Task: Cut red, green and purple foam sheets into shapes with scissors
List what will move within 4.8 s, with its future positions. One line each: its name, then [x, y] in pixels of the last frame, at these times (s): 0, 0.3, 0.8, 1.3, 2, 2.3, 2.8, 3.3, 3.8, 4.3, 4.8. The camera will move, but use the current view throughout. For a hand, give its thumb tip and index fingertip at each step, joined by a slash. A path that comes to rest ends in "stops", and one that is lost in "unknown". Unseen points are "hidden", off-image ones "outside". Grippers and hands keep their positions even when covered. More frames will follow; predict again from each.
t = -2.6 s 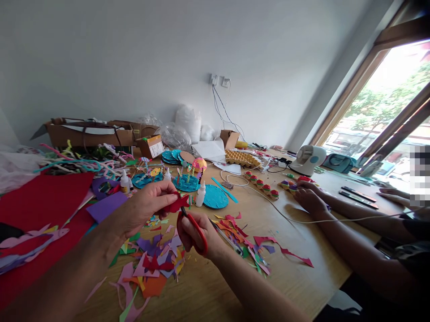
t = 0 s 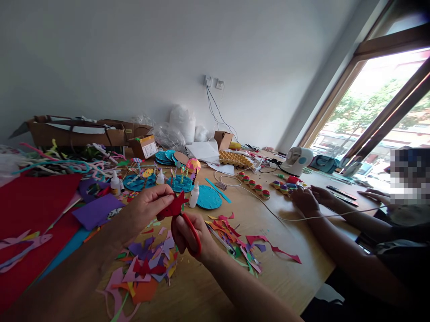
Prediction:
red-handled scissors: [189, 226] [188, 227] [183, 231] [192, 202] [197, 202] [198, 201] [194, 203] [183, 222] stops
small red foam cutout: [173, 207] [171, 207] [162, 211] [159, 210] [172, 210] [170, 211] [166, 203] [159, 194] stops
left hand: [175, 195]/[171, 206] [175, 196]/[171, 204] [169, 202]/[163, 209] [162, 213]/[161, 215] [180, 210]/[178, 215] [178, 210]/[177, 217] [178, 203]/[173, 211] [170, 190]/[169, 192] [170, 192]/[169, 197] stops
right hand: [177, 216]/[177, 239] [175, 216]/[178, 240] [170, 224]/[178, 243] [178, 214]/[182, 216] [179, 211]/[188, 206] [182, 210]/[188, 206] [180, 210]/[185, 213] [172, 221]/[179, 236] stops

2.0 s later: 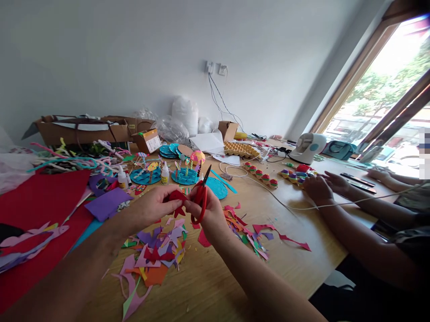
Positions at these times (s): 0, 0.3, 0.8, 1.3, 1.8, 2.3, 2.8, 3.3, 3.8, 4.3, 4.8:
red-handled scissors: [201, 192] [202, 192] [198, 194] [188, 212] [187, 213] [186, 213] [186, 214] [185, 214] [185, 214] [186, 214] [190, 215]
small red foam cutout: [177, 201] [174, 202] [170, 194] [162, 186] [162, 187] [162, 187] [161, 188] [161, 187] [159, 189] [164, 193] [172, 198]
left hand: [184, 201]/[183, 206] [182, 201]/[181, 207] [182, 194]/[177, 202] [172, 181]/[172, 184] [173, 183]/[172, 188] [172, 185]/[170, 188] [172, 184]/[170, 188] [172, 184]/[170, 189] [172, 181]/[169, 189] [174, 186]/[168, 187] [179, 187]/[173, 194]
right hand: [184, 202]/[192, 197] [186, 201]/[192, 197] [184, 201]/[189, 203] [177, 212]/[185, 225] [177, 212]/[185, 224] [176, 214]/[185, 225] [175, 213]/[186, 225] [173, 213]/[185, 224] [172, 214]/[185, 225] [173, 213]/[184, 225] [179, 209]/[181, 227]

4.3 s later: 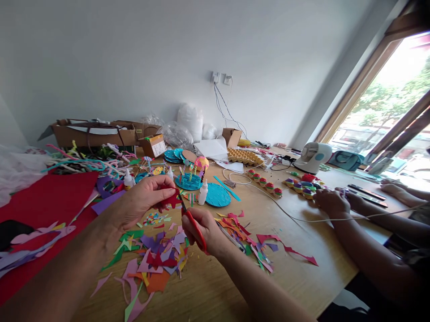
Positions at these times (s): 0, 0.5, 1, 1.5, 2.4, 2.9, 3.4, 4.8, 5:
red-handled scissors: [191, 219] [195, 220] [196, 222] [196, 221] [193, 224] [192, 224] [193, 219] [205, 200] [206, 198]
small red foam cutout: [171, 198] [178, 203] [182, 202] [182, 202] [173, 207] [171, 207] [172, 199] [177, 205] [179, 206]
left hand: [181, 191]/[175, 192] [185, 193]/[179, 199] [186, 194]/[181, 203] [185, 193]/[180, 202] [178, 198]/[172, 205] [179, 198]/[171, 206] [181, 192]/[177, 194] [189, 206]/[186, 209] [190, 201]/[189, 202]
right hand: [179, 218]/[189, 230] [185, 214]/[186, 232] [185, 211]/[185, 231] [185, 211]/[187, 232] [178, 218]/[188, 232] [178, 220]/[190, 231] [179, 215]/[190, 228] [186, 211]/[193, 206] [189, 209]/[196, 204]

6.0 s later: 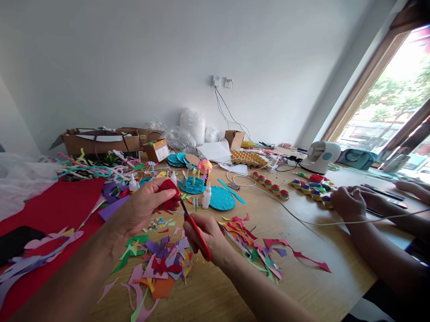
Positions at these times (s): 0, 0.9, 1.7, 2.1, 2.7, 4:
left hand: [180, 192]/[177, 193] [181, 192]/[178, 195] [184, 196]/[182, 198] [183, 196]/[181, 199] [184, 196]/[181, 199] [182, 198]/[182, 203]

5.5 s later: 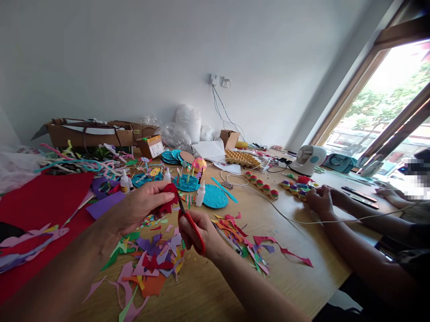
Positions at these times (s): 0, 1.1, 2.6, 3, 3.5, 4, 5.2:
small red foam cutout: [166, 199] [167, 198] [164, 203] [164, 203] [163, 205] [161, 207] [158, 211]
left hand: [180, 195]/[170, 202] [179, 192]/[171, 201] [180, 196]/[171, 205] [179, 195]/[175, 200] [177, 196]/[170, 204] [179, 199]/[171, 207] [176, 203]/[171, 211]

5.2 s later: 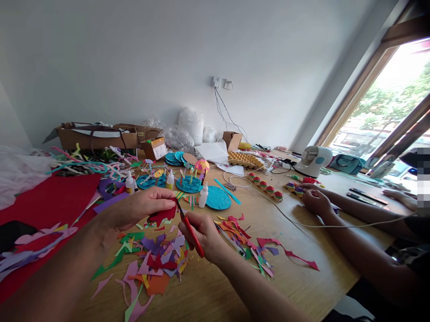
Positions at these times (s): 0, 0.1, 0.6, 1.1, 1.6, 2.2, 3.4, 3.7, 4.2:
red-handled scissors: [188, 225] [188, 226] [190, 225] [190, 225] [190, 225] [188, 227] [188, 224] [192, 222] [221, 216]
small red foam cutout: [163, 211] [162, 211] [162, 210] [162, 210] [162, 211] [155, 211] [48, 234] [42, 244] [42, 244]
left hand: [179, 204]/[175, 211] [179, 204]/[175, 212] [178, 202]/[174, 210] [177, 203]/[169, 212] [176, 205]/[168, 212] [171, 205]/[162, 214] [63, 225]/[64, 227] [51, 228]/[62, 230] [160, 229]/[159, 238]
right hand: [177, 225]/[187, 236] [177, 226]/[188, 236] [176, 224]/[190, 235] [176, 226]/[188, 236] [175, 227]/[189, 236] [177, 227]/[189, 241] [176, 224]/[185, 238] [180, 224]/[190, 236] [219, 220]/[218, 218]

